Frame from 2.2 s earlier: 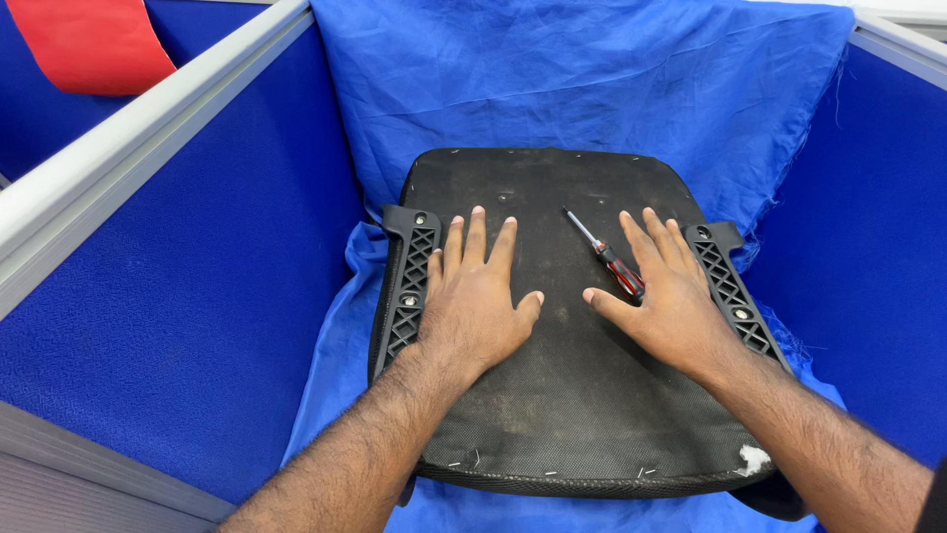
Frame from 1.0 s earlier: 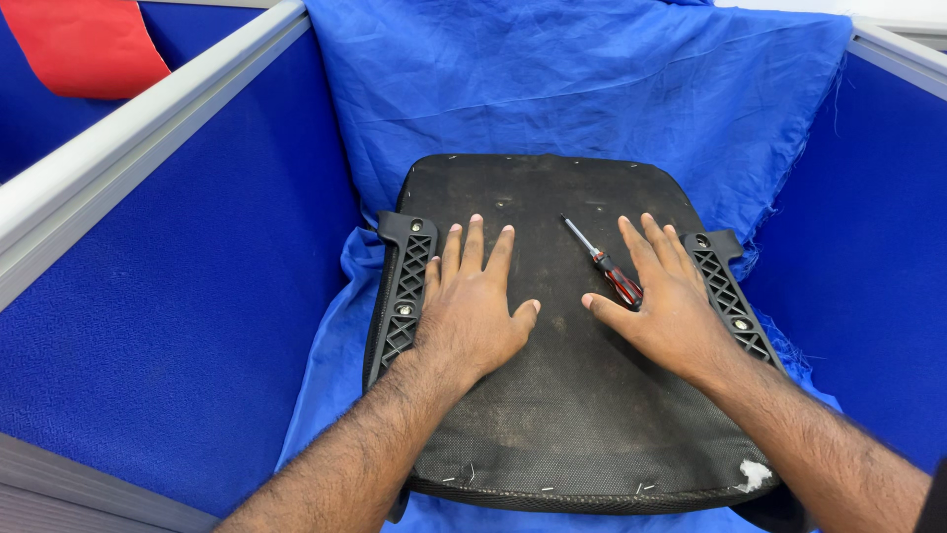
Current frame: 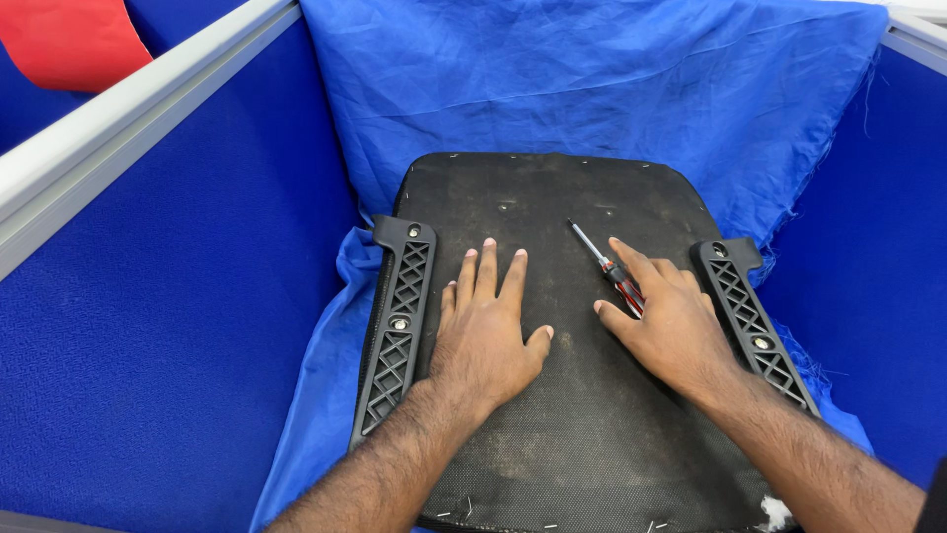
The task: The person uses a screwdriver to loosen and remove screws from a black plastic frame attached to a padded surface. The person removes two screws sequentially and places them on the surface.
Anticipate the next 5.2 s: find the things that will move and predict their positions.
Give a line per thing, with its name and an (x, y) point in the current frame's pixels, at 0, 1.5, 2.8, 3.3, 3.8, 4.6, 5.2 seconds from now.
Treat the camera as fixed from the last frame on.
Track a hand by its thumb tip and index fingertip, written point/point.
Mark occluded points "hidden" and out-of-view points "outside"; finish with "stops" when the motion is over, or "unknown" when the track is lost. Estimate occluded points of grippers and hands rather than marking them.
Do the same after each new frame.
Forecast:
red and black screwdriver: (613, 272) (505, 251) (425, 230) (409, 236) (428, 225) (477, 232) (479, 233)
left hand: (541, 333)/(516, 251) (489, 279)/(502, 256) (420, 257)/(437, 238) (411, 270)/(423, 255) (420, 259)/(447, 251) (450, 240)/(493, 256) (454, 307)/(462, 286)
right hand: (599, 310)/(623, 243) (530, 239)/(525, 203) (426, 214)/(422, 156) (389, 215)/(401, 172) (412, 203)/(423, 162) (458, 204)/(472, 165) (468, 204)/(480, 175)

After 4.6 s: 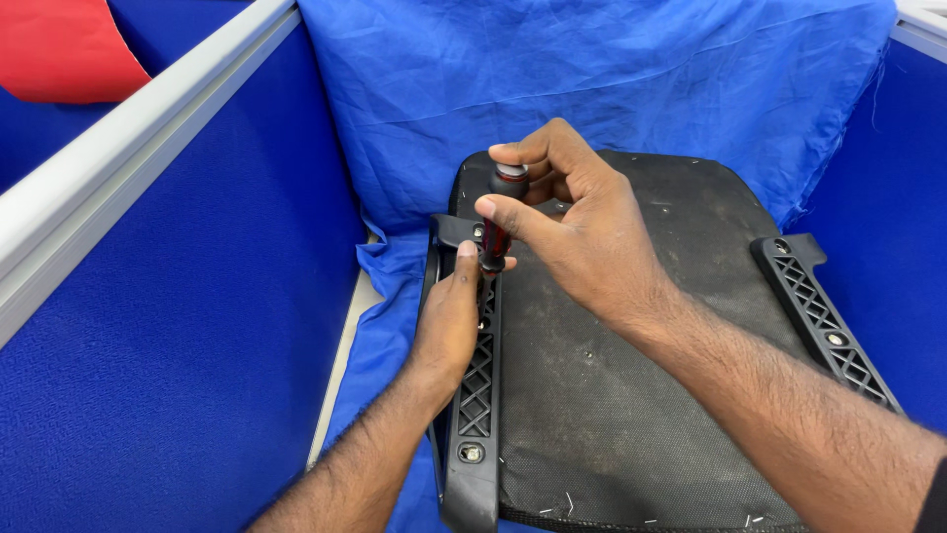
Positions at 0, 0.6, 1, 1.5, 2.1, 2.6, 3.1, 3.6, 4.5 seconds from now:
red and black screwdriver: (497, 237) (499, 238) (493, 247) (479, 244) (466, 244) (450, 244) (445, 240) (447, 234) (453, 225)
left hand: (465, 248)/(508, 263) (471, 319)/(477, 297) (459, 325)/(461, 302) (451, 328)/(455, 294) (427, 245)/(459, 223) (465, 254)/(469, 220) (479, 266)/(468, 229) (484, 271)/(467, 242) (459, 253)/(472, 223)
right hand: (483, 204)/(497, 162) (494, 204)/(505, 173) (491, 224)/(502, 189) (470, 217)/(481, 183) (452, 215)/(464, 172) (438, 222)/(425, 182) (434, 209)/(425, 179) (431, 188)/(424, 173) (473, 152)/(429, 161)

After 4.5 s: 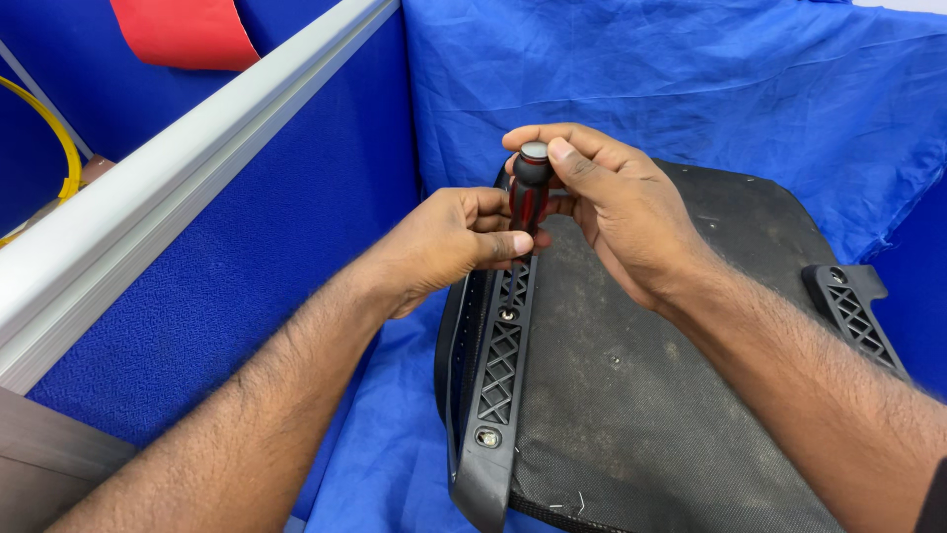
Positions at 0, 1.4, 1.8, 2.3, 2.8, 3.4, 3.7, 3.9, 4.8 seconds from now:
left hand: (528, 240)/(541, 213) (544, 245)/(537, 218) (537, 230)/(556, 208) (547, 236)/(558, 207) (554, 230)/(551, 207) (544, 233)/(554, 203) (540, 238)/(536, 213) (554, 239)/(542, 207) (535, 246)/(542, 227)
right hand: (561, 141)/(514, 147) (529, 170)/(544, 149) (563, 159)/(533, 140) (556, 152)/(544, 143) (552, 160)/(551, 148) (550, 158)/(547, 141) (543, 163)/(548, 147) (545, 180)/(557, 167) (547, 184)/(548, 156)

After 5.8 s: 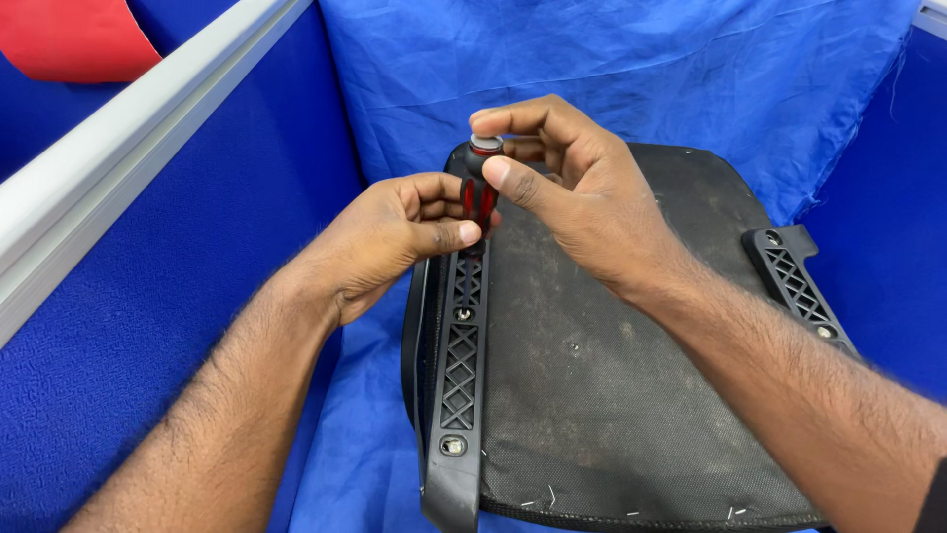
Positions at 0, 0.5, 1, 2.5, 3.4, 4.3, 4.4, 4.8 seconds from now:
left hand: (482, 228)/(492, 208) (498, 233)/(499, 203) (510, 243)/(500, 216) (484, 228)/(488, 206) (485, 218)/(499, 200) (502, 220)/(490, 204) (485, 215)/(490, 192) (499, 234)/(481, 207)
right hand: (496, 170)/(485, 134) (492, 162)/(509, 140) (497, 169)/(502, 151) (496, 147)/(486, 134) (512, 148)/(499, 133) (490, 155)/(487, 125) (500, 152)/(484, 125) (481, 161)/(490, 131)

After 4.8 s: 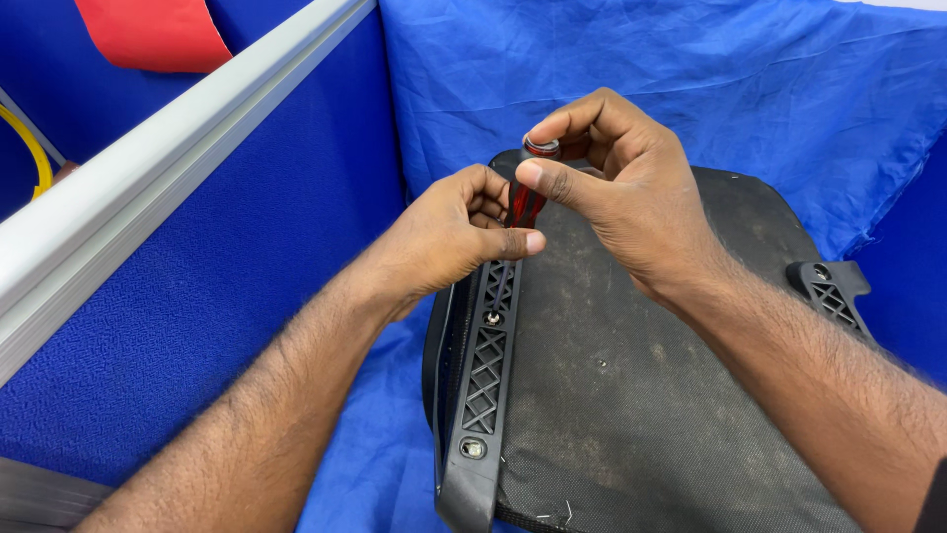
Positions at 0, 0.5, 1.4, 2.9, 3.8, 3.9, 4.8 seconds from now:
left hand: (537, 242)/(519, 215) (534, 235)/(519, 211) (519, 227)/(524, 200) (508, 242)/(515, 216) (533, 262)/(518, 228) (536, 244)/(534, 210) (534, 225)/(537, 204)
right hand: (526, 169)/(538, 141) (528, 169)/(536, 133) (540, 152)/(534, 129) (518, 165)/(508, 139) (529, 162)/(539, 143) (530, 162)/(533, 140) (520, 177)/(527, 134)

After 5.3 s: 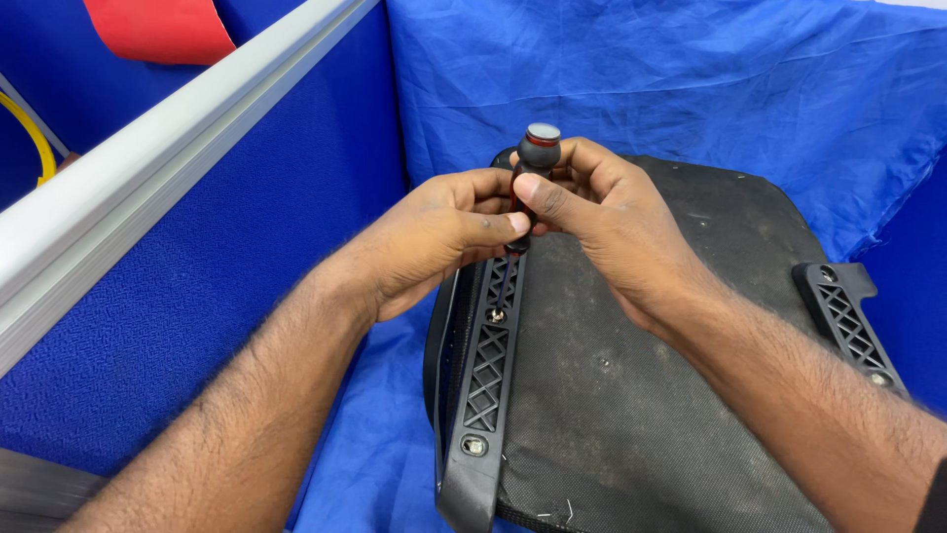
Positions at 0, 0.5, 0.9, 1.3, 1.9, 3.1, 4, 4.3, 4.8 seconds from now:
red and black screwdriver: (527, 203) (546, 197) (532, 194) (529, 195) (510, 188) (534, 209) (528, 211) (516, 214) (510, 211)
left hand: (531, 219)/(548, 201) (552, 230)/(534, 200) (528, 221)/(537, 198) (545, 229)/(541, 185) (548, 210)/(557, 193) (514, 295)/(513, 287) (529, 285)/(515, 278) (529, 269)/(525, 265) (523, 275)/(528, 269)
right hand: (526, 180)/(515, 171) (520, 178)/(528, 165) (526, 172)/(510, 147) (527, 179)/(530, 164) (525, 176)/(541, 119) (526, 152)/(515, 99) (517, 154)/(526, 129) (515, 179)/(516, 139) (533, 151)/(520, 134)

